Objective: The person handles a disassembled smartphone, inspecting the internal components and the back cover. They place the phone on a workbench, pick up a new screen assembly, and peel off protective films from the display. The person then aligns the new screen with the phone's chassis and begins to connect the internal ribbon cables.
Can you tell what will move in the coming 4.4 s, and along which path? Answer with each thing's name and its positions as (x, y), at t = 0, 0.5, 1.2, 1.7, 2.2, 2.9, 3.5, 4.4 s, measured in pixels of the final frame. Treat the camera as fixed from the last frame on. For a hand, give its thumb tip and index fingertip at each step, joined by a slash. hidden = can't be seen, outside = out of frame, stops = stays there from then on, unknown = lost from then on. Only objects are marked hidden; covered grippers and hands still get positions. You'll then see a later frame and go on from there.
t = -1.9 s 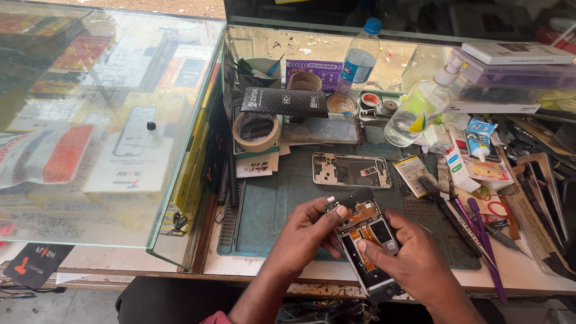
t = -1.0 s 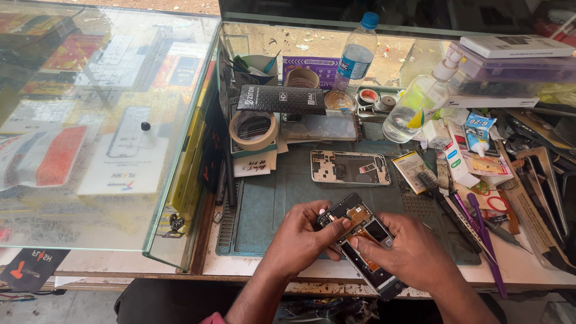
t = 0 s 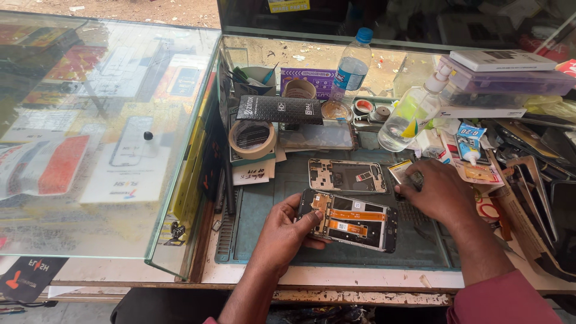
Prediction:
phone battery with yellow edge: (404, 174) (412, 169) (375, 225) (364, 223) (354, 221) (362, 226) (359, 227) (360, 233)
right hand: (398, 190)/(411, 175) (406, 173)/(420, 150) (374, 252)/(371, 214) (361, 247)/(352, 214) (349, 244)/(340, 212) (383, 226)/(375, 204) (360, 250)/(366, 200) (373, 235)/(361, 221)

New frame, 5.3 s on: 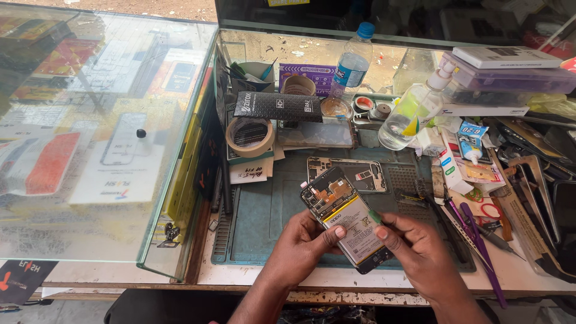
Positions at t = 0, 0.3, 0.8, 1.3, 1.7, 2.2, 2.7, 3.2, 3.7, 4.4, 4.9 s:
opened smartphone with printed screen film: (347, 220) (350, 224) (352, 232) (355, 235) (355, 236) (355, 235) (354, 237) (358, 238) (354, 239) (348, 241) (343, 243)
phone battery with yellow edge: (355, 230) (356, 234) (358, 244) (360, 248) (360, 248) (359, 248) (359, 250) (362, 251) (358, 252) (350, 254) (346, 256)
left hand: (344, 228)/(345, 217) (347, 230)/(347, 215) (350, 237)/(345, 228) (350, 243)/(347, 230) (352, 244)/(346, 230) (349, 247)/(346, 236) (348, 245)/(346, 230) (353, 245)/(350, 228) (352, 242)/(350, 227) (331, 222)/(341, 224) (328, 226)/(337, 231)
right hand: (380, 232)/(366, 222) (378, 237)/(364, 227) (372, 208)/(362, 203) (368, 216)/(359, 208) (368, 217)/(361, 209) (370, 218)/(364, 211) (370, 218)/(361, 211) (371, 219)/(363, 209) (358, 226)/(350, 210) (357, 232)/(350, 217) (349, 236)/(344, 219)

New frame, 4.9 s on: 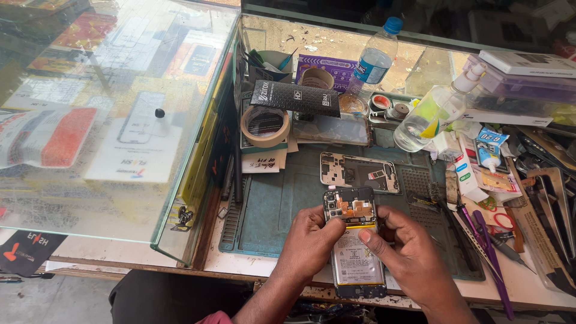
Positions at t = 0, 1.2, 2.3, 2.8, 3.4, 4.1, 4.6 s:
opened smartphone with printed screen film: (355, 242) (355, 240) (353, 251) (354, 256) (354, 233) (362, 240) (361, 241)
phone battery with yellow edge: (357, 256) (357, 254) (366, 262) (367, 268) hidden hidden hidden
left hand: (340, 225)/(349, 230) (340, 223)/(348, 225) (320, 245)/(347, 211) (338, 246)/(339, 189) (364, 210)/(345, 184) (378, 214)/(352, 184) (380, 215)/(353, 185)
right hand: (362, 236)/(356, 218) (363, 234)/(357, 217) (369, 297)/(363, 245) (378, 302)/(361, 249) (381, 279)/(371, 240) (380, 243)/(372, 235) (378, 244)/(372, 241)

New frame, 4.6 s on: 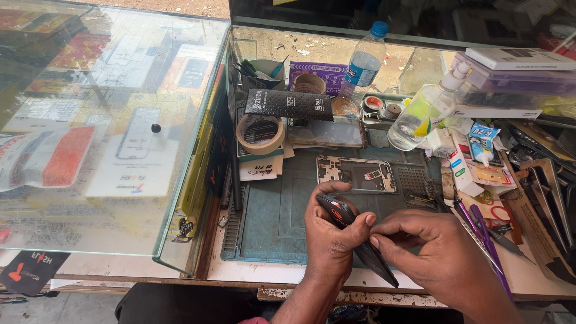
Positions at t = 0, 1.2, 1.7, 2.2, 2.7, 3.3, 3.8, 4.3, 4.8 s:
opened smartphone with printed screen film: (359, 241) (358, 241) (358, 241) (358, 241) (357, 241) (357, 241) (346, 228) (363, 212) (380, 212)
left hand: (375, 215)/(348, 186) (376, 214)/(349, 189) (374, 214)/(349, 193) (373, 214)/(349, 190) (372, 214)/(348, 191) (372, 214)/(347, 190) (354, 202)/(332, 183) (335, 180)/(346, 171) (388, 225)/(339, 163)
right hand: (376, 243)/(370, 241) (377, 243)/(371, 242) (376, 243)/(373, 243) (375, 243)/(371, 241) (375, 242)/(371, 242) (375, 243)/(372, 245) (371, 257)/(366, 226) (379, 243)/(372, 238) (403, 241)/(408, 217)

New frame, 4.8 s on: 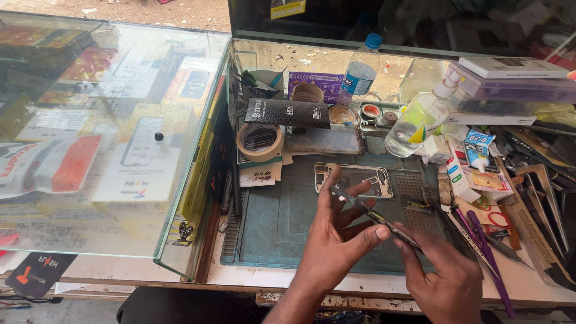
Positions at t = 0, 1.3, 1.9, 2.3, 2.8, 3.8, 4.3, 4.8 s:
opened smartphone with printed screen film: (376, 218) (390, 231) (395, 237) (394, 236) (395, 237) (395, 233) (384, 235) (399, 220)
left hand: (383, 230)/(337, 170) (379, 226)/(371, 212) (380, 236)/(373, 224) (380, 236)/(372, 222) (380, 235)/(380, 222) (348, 215)/(350, 206) (355, 223)/(357, 215) (360, 225)/(358, 222)
right hand: (400, 246)/(404, 223) (399, 246)/(400, 226) (410, 250)/(409, 227) (409, 248)/(408, 227) (406, 246)/(408, 227) (418, 255)/(430, 234) (389, 247)/(397, 221) (414, 219)/(421, 211)

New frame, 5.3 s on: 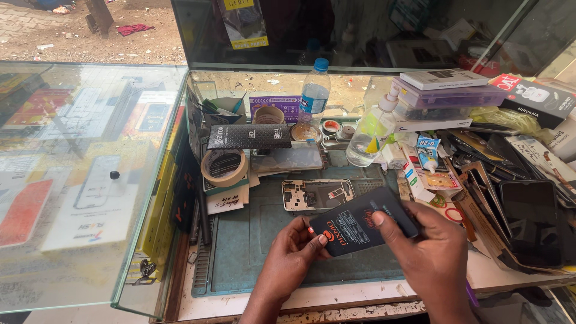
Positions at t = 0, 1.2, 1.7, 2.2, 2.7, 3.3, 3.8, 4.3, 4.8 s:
opened smartphone with printed screen film: (364, 222) (351, 244) (362, 229) (406, 210) (336, 241) (321, 246) (319, 245) (320, 243) (322, 240)
black Zirox screen protector packet: (250, 137) (250, 137) (261, 130) (306, 237) (316, 246) (311, 264) hidden hidden hidden
left hand: (326, 235)/(325, 230) (283, 225)/(276, 200) (254, 155)/(262, 152) (310, 247)/(323, 233) (297, 273)/(271, 242) (289, 279)/(269, 222) (289, 276)/(272, 225) (289, 272)/(272, 224) (300, 270)/(286, 208)
right hand: (378, 217)/(383, 205) (381, 254)/(371, 237) (390, 245)/(381, 227) (434, 233)/(423, 213) (363, 247)/(351, 229) (347, 246)/(337, 231) (341, 248)/(339, 227) (353, 248)/(351, 218) (351, 273)/(353, 227)

